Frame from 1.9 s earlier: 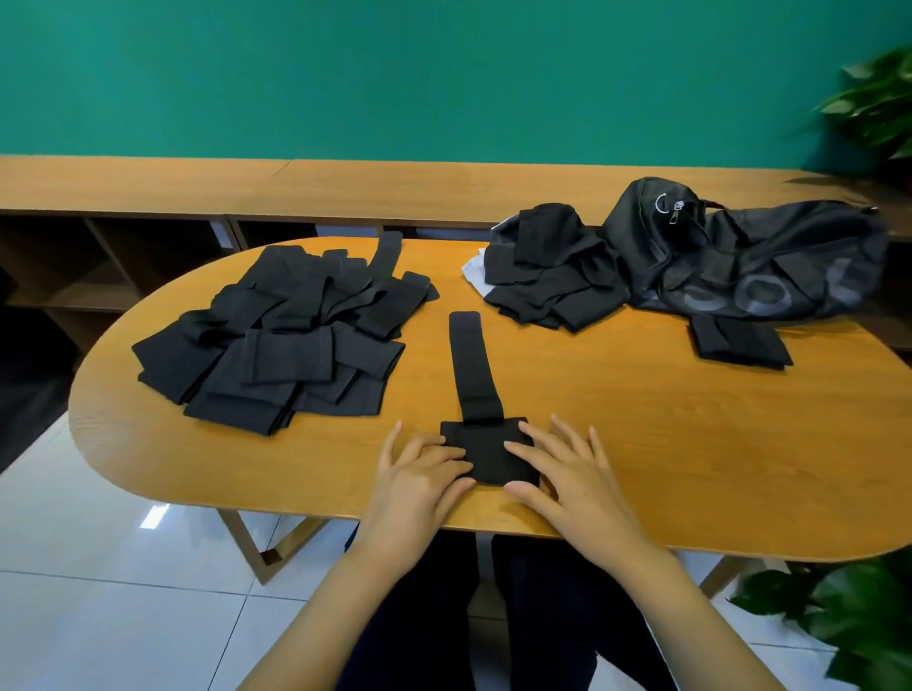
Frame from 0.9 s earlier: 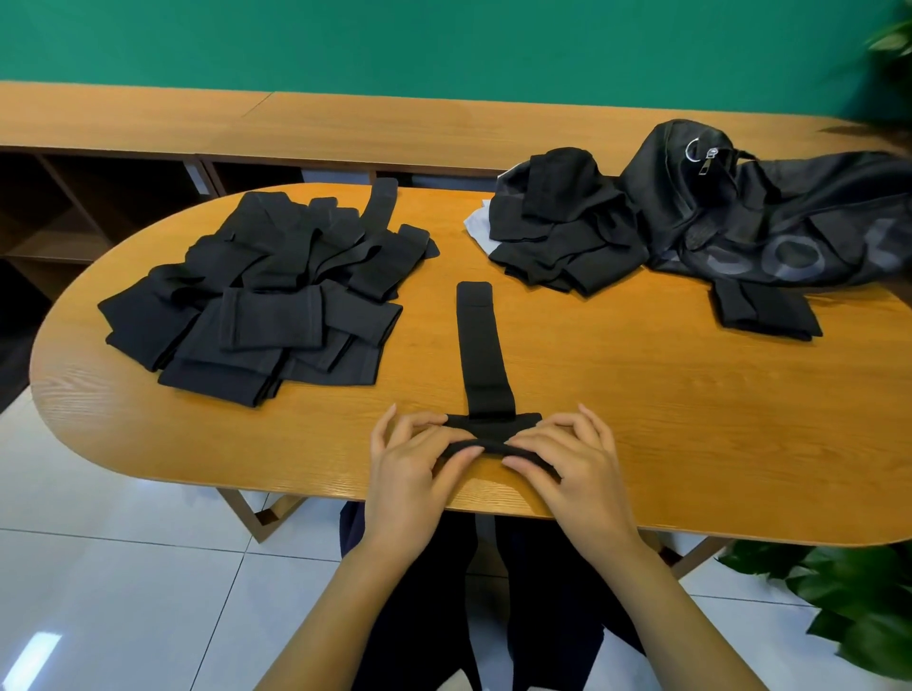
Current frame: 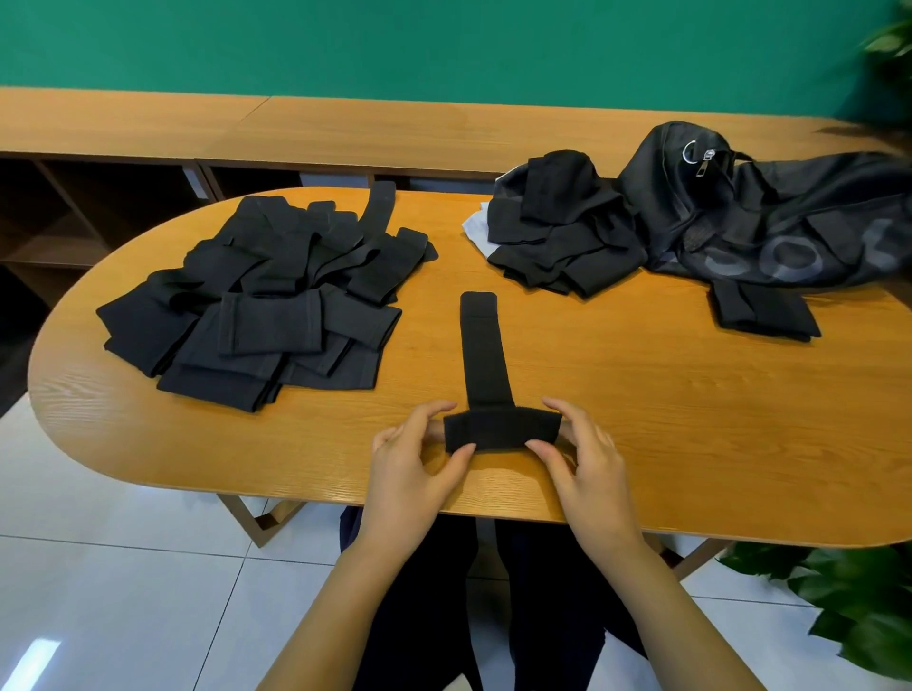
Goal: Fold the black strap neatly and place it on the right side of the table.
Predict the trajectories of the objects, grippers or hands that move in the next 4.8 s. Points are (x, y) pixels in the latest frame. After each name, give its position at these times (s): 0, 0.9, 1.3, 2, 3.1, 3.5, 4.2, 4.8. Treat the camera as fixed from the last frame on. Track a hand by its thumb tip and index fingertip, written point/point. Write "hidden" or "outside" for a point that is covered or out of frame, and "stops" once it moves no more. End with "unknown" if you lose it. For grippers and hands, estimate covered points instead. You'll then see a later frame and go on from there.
black wrist wrap with strap: (499, 420) (497, 410) (497, 400) (498, 407) (505, 394) (499, 404) (498, 407) (502, 417)
left hand: (473, 441)/(459, 402) (493, 451)/(491, 403) (491, 428)/(489, 409) (486, 436)/(490, 415) (471, 409)/(462, 355) (469, 416)/(461, 358) (487, 420)/(485, 420) (486, 427)/(486, 415)
right hand: (527, 440)/(540, 398) (512, 444)/(503, 399) (506, 449)/(501, 402) (516, 433)/(507, 415) (536, 415)/(547, 356) (531, 407)/(559, 345) (514, 437)/(508, 415) (511, 437)/(508, 410)

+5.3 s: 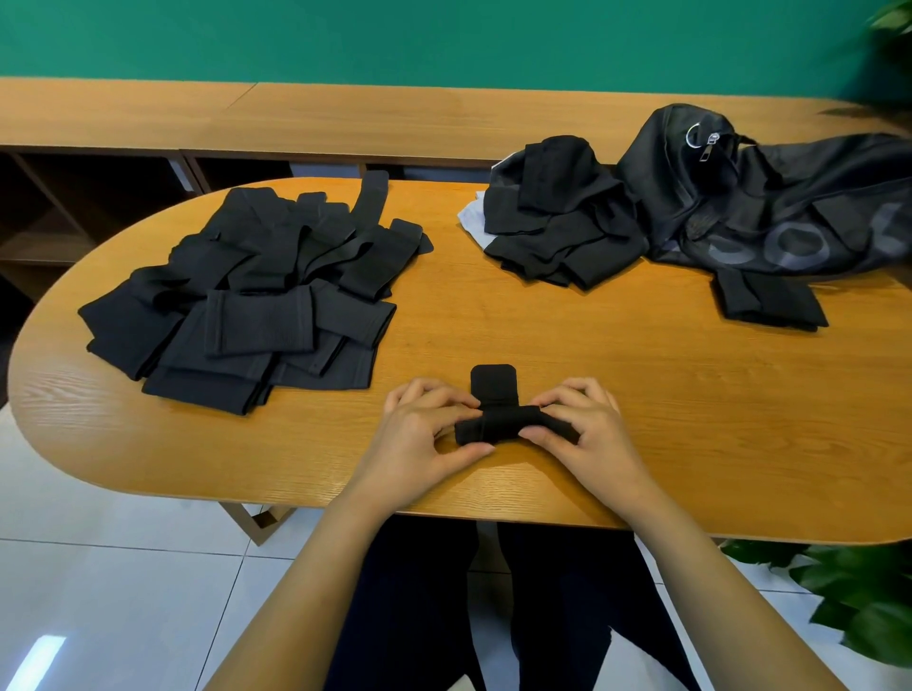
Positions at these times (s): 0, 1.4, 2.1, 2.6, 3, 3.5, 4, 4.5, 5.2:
black wrist wrap with strap: (504, 419) (505, 387) (768, 285) (762, 287) (782, 287) stops
black wrist wrap with strap: (355, 312) (355, 312) (355, 312) (355, 312) (355, 312) (355, 312) (358, 315) (435, 332) (446, 351)
left hand: (494, 443)/(487, 409) (487, 416)/(483, 379) (583, 345)/(563, 310) (598, 355)/(574, 322) (595, 352)/(571, 321) (537, 350)/(521, 323) (341, 347)/(325, 320) (336, 355)/(324, 334) (380, 302)/(368, 265)
right hand: (519, 427)/(520, 415) (536, 412)/(533, 400) (742, 334)/(777, 304) (745, 329)/(766, 308) (735, 329)/(753, 293) (586, 336)/(592, 291) (360, 366)/(347, 344) (464, 386)/(453, 363) (435, 339)/(436, 300)

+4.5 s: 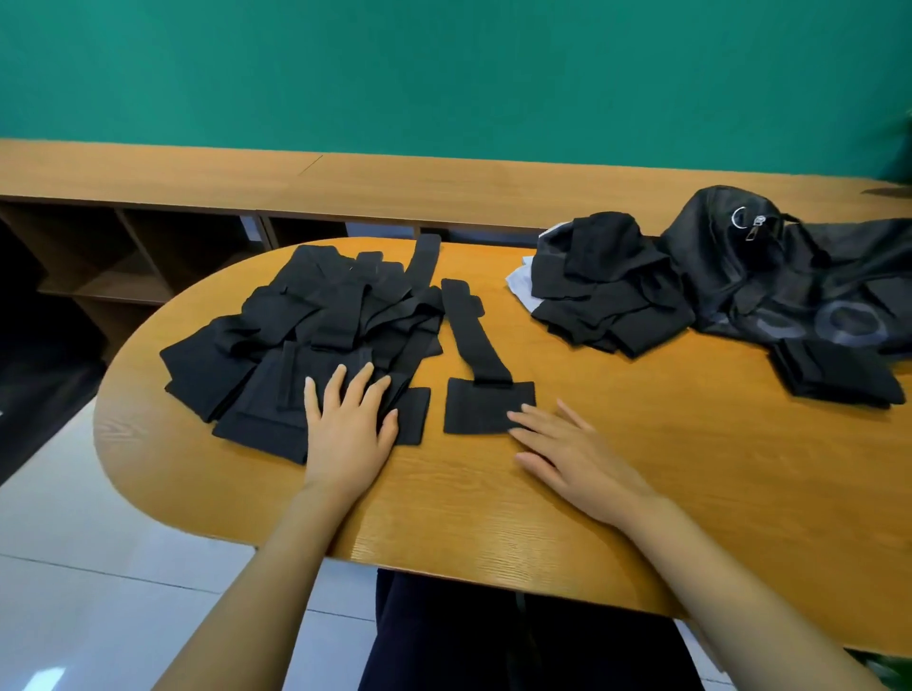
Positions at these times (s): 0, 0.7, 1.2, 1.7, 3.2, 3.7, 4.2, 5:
black wrist wrap with strap: (487, 393) (495, 412) (537, 448) (545, 465) (557, 512) (566, 524) (559, 494) (553, 488)
left hand: (393, 411)/(380, 388) (436, 361)/(426, 325) (446, 339)/(435, 307) (509, 398)/(496, 349) (555, 565)/(541, 507) (560, 545)/(535, 473) (530, 510)/(509, 441) (552, 542)/(537, 453)
right hand: (517, 451)/(503, 425) (488, 402)/(489, 362) (523, 436)/(523, 396) (544, 454)/(550, 401) (581, 542)/(571, 521) (585, 537)/(589, 492) (590, 524)/(610, 465) (564, 534)/(564, 466)

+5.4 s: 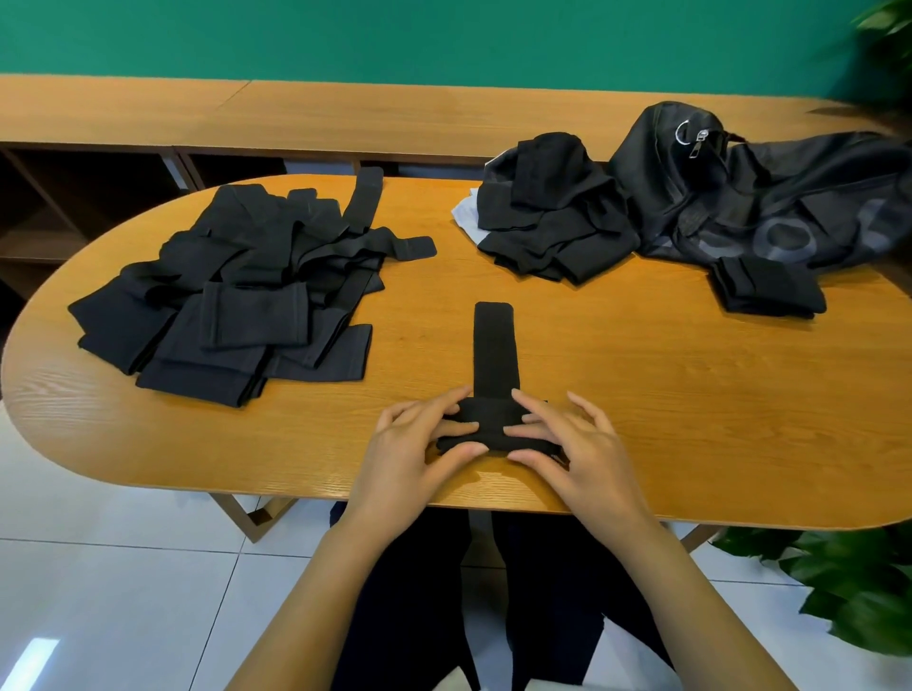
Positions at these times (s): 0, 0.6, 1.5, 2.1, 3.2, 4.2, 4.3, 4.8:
left hand: (485, 443)/(468, 381) (473, 431)/(458, 368) (454, 425)/(421, 351) (489, 458)/(483, 409) (490, 461)/(487, 419) (460, 424)/(465, 386) (456, 424)/(440, 362) (486, 455)/(477, 390)
right hand: (510, 445)/(514, 384) (510, 446)/(527, 374) (535, 426)/(573, 354) (511, 441)/(506, 399) (512, 442)/(506, 431) (527, 426)/(531, 381) (535, 421)/(548, 373) (545, 408)/(558, 370)

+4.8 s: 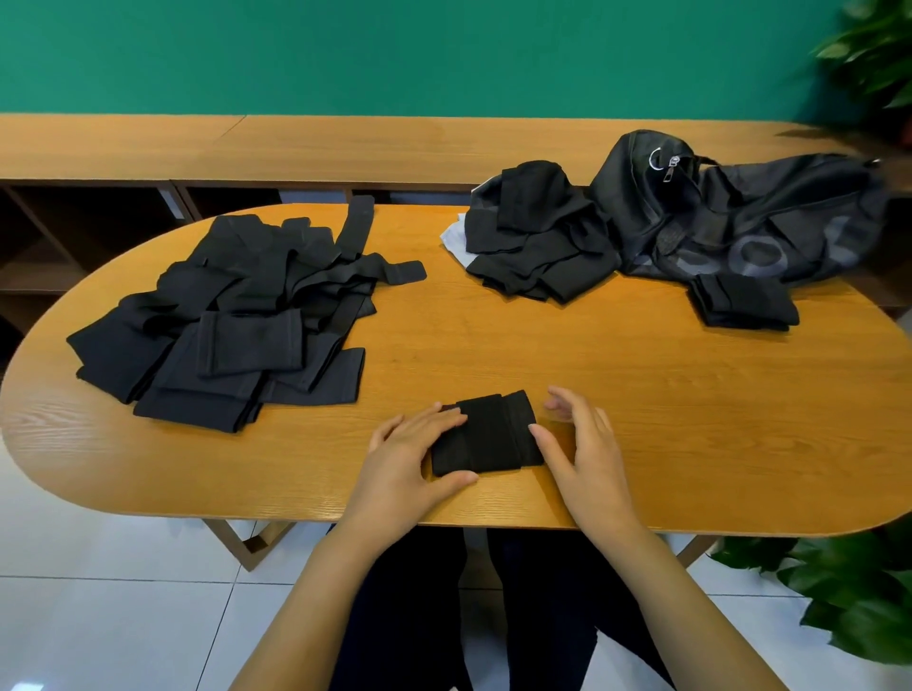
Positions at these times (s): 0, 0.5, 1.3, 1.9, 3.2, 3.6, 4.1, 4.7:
black wrist wrap with strap: (487, 433) (558, 370) (749, 288) stops
black wrist wrap with strap: (333, 380) (333, 380) (333, 380) (333, 380) (473, 408) (468, 419) (525, 448) (493, 442)
left hand: (477, 472)/(467, 408) (540, 381)/(512, 343) (535, 361)/(518, 335) (519, 352)/(509, 326) (323, 369)/(314, 351) (389, 333)/(376, 296) (374, 316)/(354, 287) (465, 460)/(464, 415)
right hand: (533, 424)/(545, 387) (564, 416)/(577, 393) (741, 314)/(751, 303) (646, 320)/(661, 273) (491, 407)/(502, 413) (442, 399)/(449, 354) (506, 428)/(503, 382) (505, 454)/(500, 410)

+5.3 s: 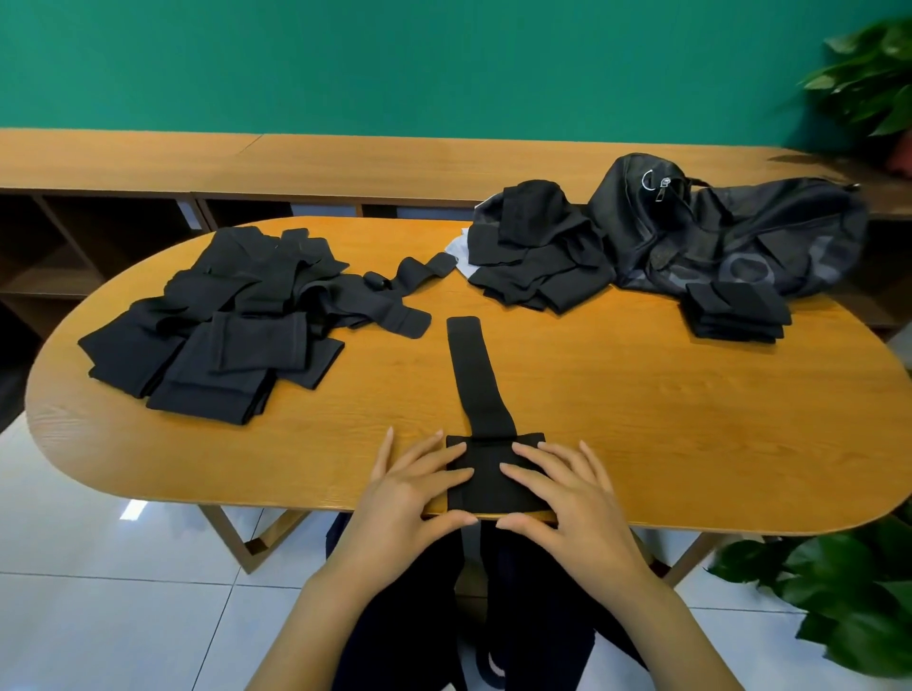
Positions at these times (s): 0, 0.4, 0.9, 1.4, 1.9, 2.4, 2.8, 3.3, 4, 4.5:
black wrist wrap with strap: (493, 456) (492, 448) (491, 427) (493, 435) (490, 417) (485, 422) (480, 404) (485, 404) (490, 415) (485, 406)
left hand: (480, 512)/(480, 461) (473, 485)/(476, 462) (465, 447)/(471, 424) (473, 457)/(466, 395) (456, 447)/(438, 379) (463, 444)/(440, 373) (472, 442)/(467, 381) (475, 449)/(465, 373) (486, 432)/(472, 367) (473, 418)/(460, 361)
right hand: (498, 512)/(496, 459) (514, 484)/(502, 466) (516, 453)/(514, 401) (517, 448)/(523, 398) (520, 448)/(534, 392) (511, 444)/(530, 382) (485, 444)/(488, 374) (500, 418)/(505, 376) (496, 425)/(509, 373) (496, 428)/(516, 360)

